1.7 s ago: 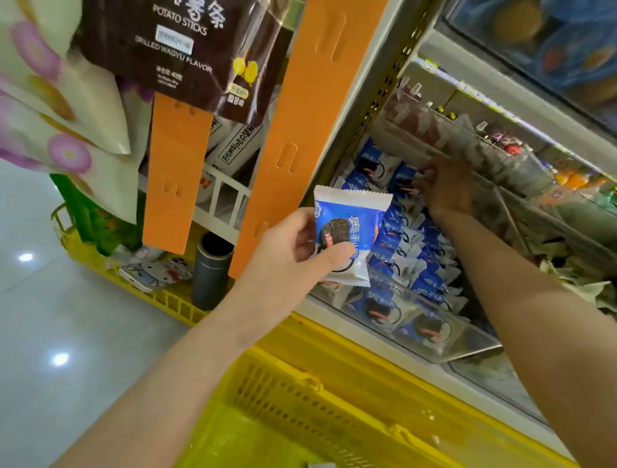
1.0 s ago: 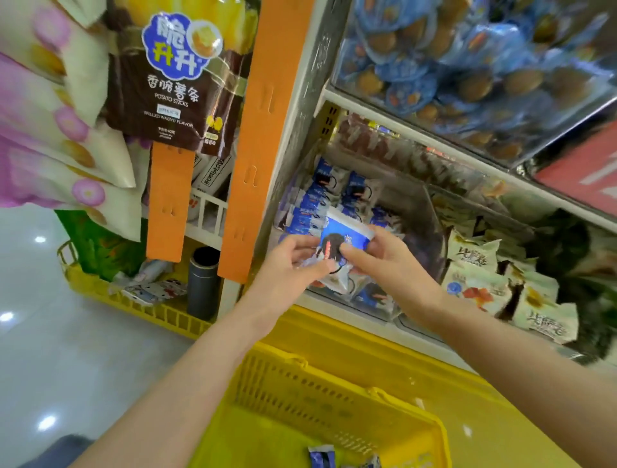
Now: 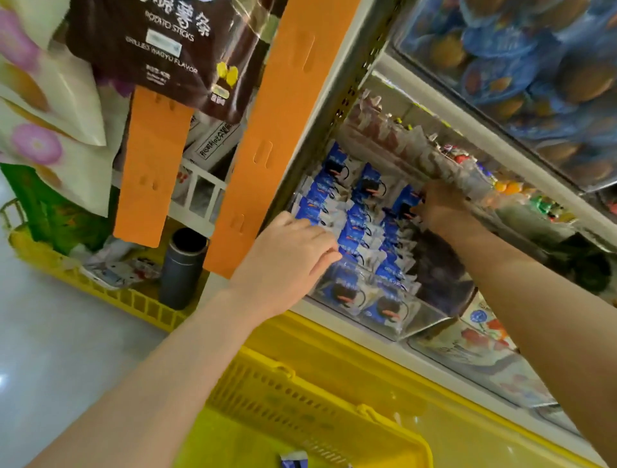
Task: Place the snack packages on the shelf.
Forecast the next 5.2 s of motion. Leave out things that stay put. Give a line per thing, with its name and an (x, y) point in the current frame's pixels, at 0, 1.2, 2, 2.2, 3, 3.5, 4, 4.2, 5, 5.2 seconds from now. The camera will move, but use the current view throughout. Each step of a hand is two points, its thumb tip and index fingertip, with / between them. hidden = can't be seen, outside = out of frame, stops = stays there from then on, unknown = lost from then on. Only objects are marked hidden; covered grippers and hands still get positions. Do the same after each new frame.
blue and white Oreo packet: hidden hidden outside outside outside outside outside outside (386, 433) (371, 375)
blue and white Oreo packet: hidden hidden outside outside outside outside outside outside (398, 436) (395, 386)
left hand: (344, 249)/(336, 253) (339, 275)/(351, 242) (298, 452)/(293, 442) outside outside outside (336, 439)/(336, 443) (359, 432)/(346, 424) (387, 440)/(386, 384) (386, 385)/(367, 325)
right hand: (415, 206)/(422, 197) (399, 299)/(385, 269) outside outside outside outside outside (426, 446)/(435, 465) (381, 405)/(381, 356) (372, 363)/(374, 354)

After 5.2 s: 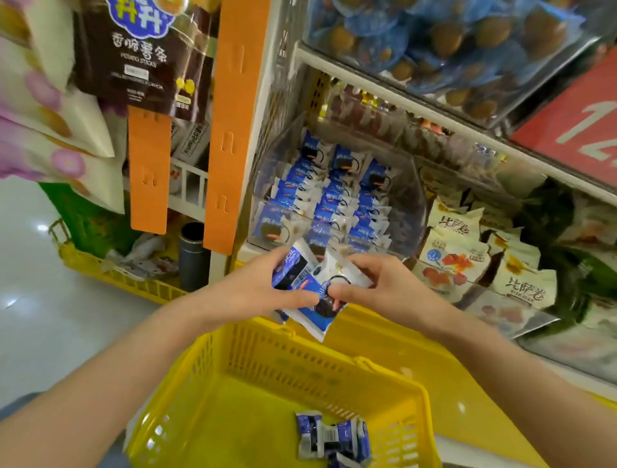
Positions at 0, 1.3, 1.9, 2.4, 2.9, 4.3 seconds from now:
blue and white Oreo packet: (291, 270) (235, 182) (293, 222) (322, 237) (364, 174) (349, 172)
blue and white Oreo packet: (328, 291) (324, 156) (312, 158) stops
left hand: (325, 294)/(320, 261) (252, 182)/(249, 163) (294, 228)/(310, 234) (321, 238)/(317, 214) (297, 206)/(305, 201) (297, 239)/(307, 214)
right hand: (323, 287)/(325, 281) (319, 143)/(324, 145) (317, 233)/(303, 225) (334, 241)/(336, 225) (364, 169)/(376, 160) (368, 274)/(360, 251)

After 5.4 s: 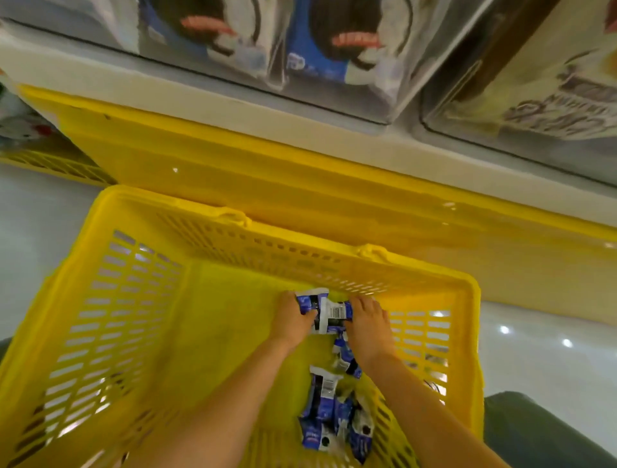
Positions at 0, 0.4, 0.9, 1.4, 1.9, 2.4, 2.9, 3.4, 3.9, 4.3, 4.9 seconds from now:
blue and white Oreo packet: (311, 309) (308, 309) (269, 315) (235, 401) hidden hidden hidden hidden hidden hidden hidden
blue and white Oreo packet: (336, 314) (333, 321) (319, 309) (274, 314) (130, 361) hidden hidden outside outside outside outside
left hand: (311, 312)/(307, 306) (303, 310)/(293, 302) (258, 296)/(260, 291) (279, 314)/(296, 298) (63, 243)/(59, 189) unknown
right hand: (347, 314)/(351, 285) (333, 327)/(342, 305) (314, 319)/(333, 293) (342, 344)/(288, 265) (203, 315)/(273, 158) unknown

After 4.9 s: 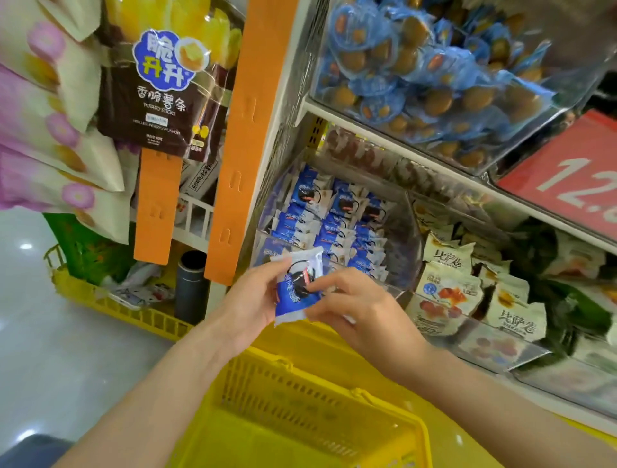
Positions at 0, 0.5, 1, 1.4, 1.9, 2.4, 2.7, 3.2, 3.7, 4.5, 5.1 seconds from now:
blue and white Oreo packet: (298, 285) (314, 279) (372, 212) (376, 213) (364, 214) (379, 218) stops
left hand: (290, 256)/(312, 258) (312, 265)/(305, 254) (309, 244)/(312, 245) (307, 246)/(306, 254) (308, 245)/(310, 247) (315, 293)/(318, 267) (320, 413)/(319, 400) outside outside outside outside/(280, 467)
right hand: (316, 314)/(309, 313) (312, 277)/(313, 275) (368, 207)/(379, 201) (375, 206)/(372, 194) (352, 214)/(360, 204) (375, 333)/(376, 302) (367, 437)/(364, 420) outside outside outside outside

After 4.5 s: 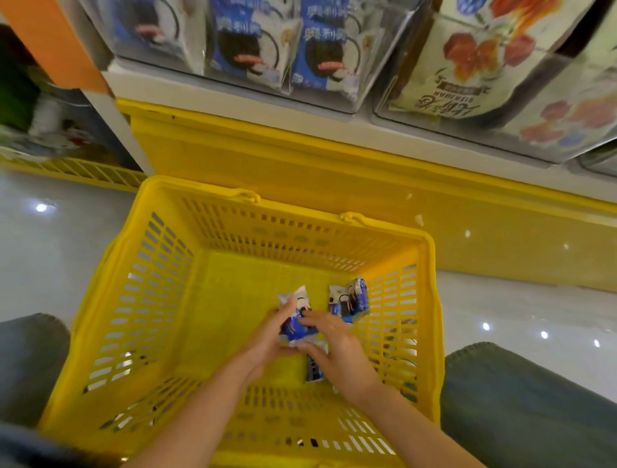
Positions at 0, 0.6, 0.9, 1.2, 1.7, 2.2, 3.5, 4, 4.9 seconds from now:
blue and white Oreo packet: (291, 318) (267, 310) (266, 312) (258, 285) (215, 207) (61, 17) outside outside outside
blue and white Oreo packet: (299, 317) (273, 314) (273, 317) (266, 288) (220, 204) outside outside outside outside
blue and white Oreo packet: (339, 370) (337, 371) (315, 322) (294, 316) (315, 248) outside outside outside hidden
left hand: (298, 298)/(307, 307) (280, 300)/(274, 291) (279, 299)/(272, 294) (268, 270)/(276, 273) (222, 177)/(236, 184) outside unknown
right hand: (296, 341)/(294, 315) (336, 350)/(336, 352) (316, 305)/(322, 312) (289, 272)/(293, 288) (312, 228)/(316, 222) outside outside outside outside

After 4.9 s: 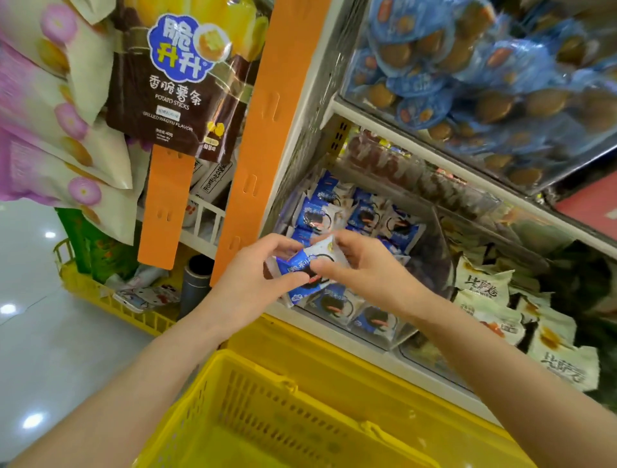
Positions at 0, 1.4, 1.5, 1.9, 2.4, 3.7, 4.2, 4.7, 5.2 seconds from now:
blue and white Oreo packet: (311, 267) (314, 229) (314, 229) (314, 229) (314, 229) (314, 229) (314, 229) (314, 229) hidden
blue and white Oreo packet: outside outside outside outside outside outside outside (276, 328) (261, 299)
blue and white Oreo packet: outside outside outside outside outside outside outside (374, 281) (308, 235)
left hand: (310, 272)/(309, 242) (314, 266)/(318, 254) (316, 292)/(319, 277) (206, 390)/(196, 380) (192, 392)/(182, 396) outside outside (289, 320)/(287, 314) (262, 284)/(258, 270)
right hand: (308, 260)/(310, 249) (367, 292)/(361, 265) (384, 339)/(377, 308) outside outside outside outside (380, 280)/(383, 271) (312, 231)/(325, 225)

